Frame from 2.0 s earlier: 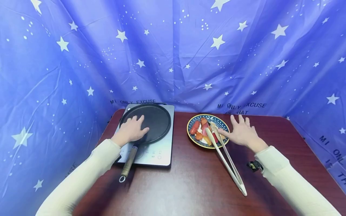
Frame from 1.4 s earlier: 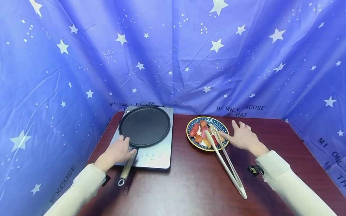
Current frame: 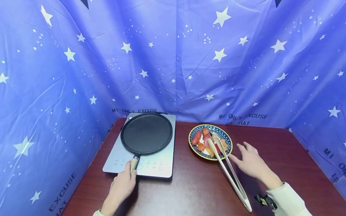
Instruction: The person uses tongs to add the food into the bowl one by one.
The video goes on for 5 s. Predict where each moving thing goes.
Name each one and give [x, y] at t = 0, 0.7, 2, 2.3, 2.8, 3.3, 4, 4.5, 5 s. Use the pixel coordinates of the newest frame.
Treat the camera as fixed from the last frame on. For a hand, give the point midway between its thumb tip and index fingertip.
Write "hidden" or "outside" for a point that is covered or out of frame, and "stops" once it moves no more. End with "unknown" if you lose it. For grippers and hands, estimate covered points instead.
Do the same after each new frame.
cream kitchen tongs: [230, 171] [230, 171] [229, 170] [228, 170] [230, 169] [232, 169] [228, 164] [222, 159] [224, 159]
right hand: [239, 150] [238, 168] [240, 183] [240, 185] [241, 183] [245, 182] [238, 170] [232, 164] [236, 165]

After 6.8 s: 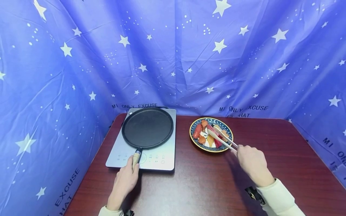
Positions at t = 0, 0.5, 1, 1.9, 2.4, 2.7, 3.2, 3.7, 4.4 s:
cream kitchen tongs: [232, 147] [235, 149] [236, 146] [237, 147] [236, 147] [236, 147] [234, 147] [229, 145] [215, 143]
right hand: [243, 154] [246, 157] [247, 156] [246, 156] [246, 157] [246, 158] [244, 157] [239, 155] [224, 153]

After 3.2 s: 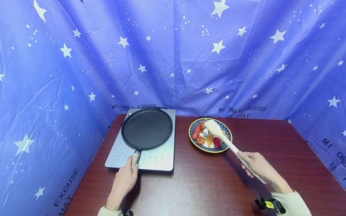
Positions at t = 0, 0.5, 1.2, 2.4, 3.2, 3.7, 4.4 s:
cream kitchen tongs: [233, 148] [227, 146] [213, 143] [187, 145] [178, 145] [174, 145] [172, 143]
pink-red slice of meat: hidden hidden hidden [158, 123] [150, 128] [147, 129] [145, 128]
right hand: [243, 158] [237, 156] [222, 154] [198, 155] [188, 154] [184, 153] [181, 152]

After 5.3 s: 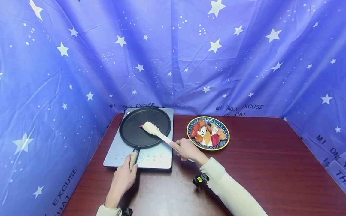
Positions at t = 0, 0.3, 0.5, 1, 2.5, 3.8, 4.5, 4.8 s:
cream kitchen tongs: [168, 140] [167, 140] [167, 140] [164, 138] [160, 131] [157, 130] [157, 127] [163, 125]
pink-red slice of meat: [142, 127] [142, 127] [141, 126] [139, 124] [137, 120] [135, 120] [138, 121] [138, 121]
right hand: [177, 149] [176, 148] [175, 148] [173, 145] [168, 138] [163, 136] [164, 133] [171, 130]

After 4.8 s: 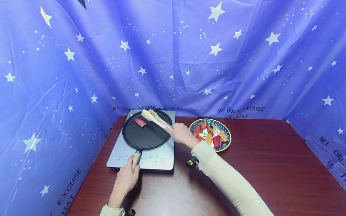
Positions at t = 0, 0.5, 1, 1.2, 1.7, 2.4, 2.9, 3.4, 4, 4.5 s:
cream kitchen tongs: [165, 126] [186, 126] [208, 129] [211, 134] [215, 141] [223, 153] [225, 154] [227, 152] [228, 152] [231, 146]
orange-brown chicken wing: [201, 140] [201, 140] [201, 140] [201, 140] [201, 140] [201, 140] [201, 140] [204, 138] [208, 134] [208, 131]
right hand: [173, 131] [195, 132] [218, 136] [220, 140] [222, 146] [232, 160] [235, 161] [237, 160] [238, 159] [241, 155]

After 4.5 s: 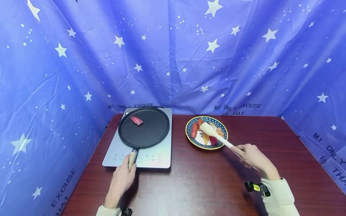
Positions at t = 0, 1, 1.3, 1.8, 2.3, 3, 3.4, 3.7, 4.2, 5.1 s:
cream kitchen tongs: [228, 143] [229, 140] [229, 141] [228, 140] [222, 139] [212, 135] [213, 134] [207, 132] [191, 131] [177, 134]
orange-brown chicken wing: [205, 129] [205, 124] [205, 123] [201, 122] [195, 120] [187, 119] [188, 115] [182, 115] [165, 116] [154, 128]
right hand: [238, 153] [238, 149] [238, 149] [237, 148] [232, 149] [223, 146] [224, 144] [218, 142] [201, 139] [187, 143]

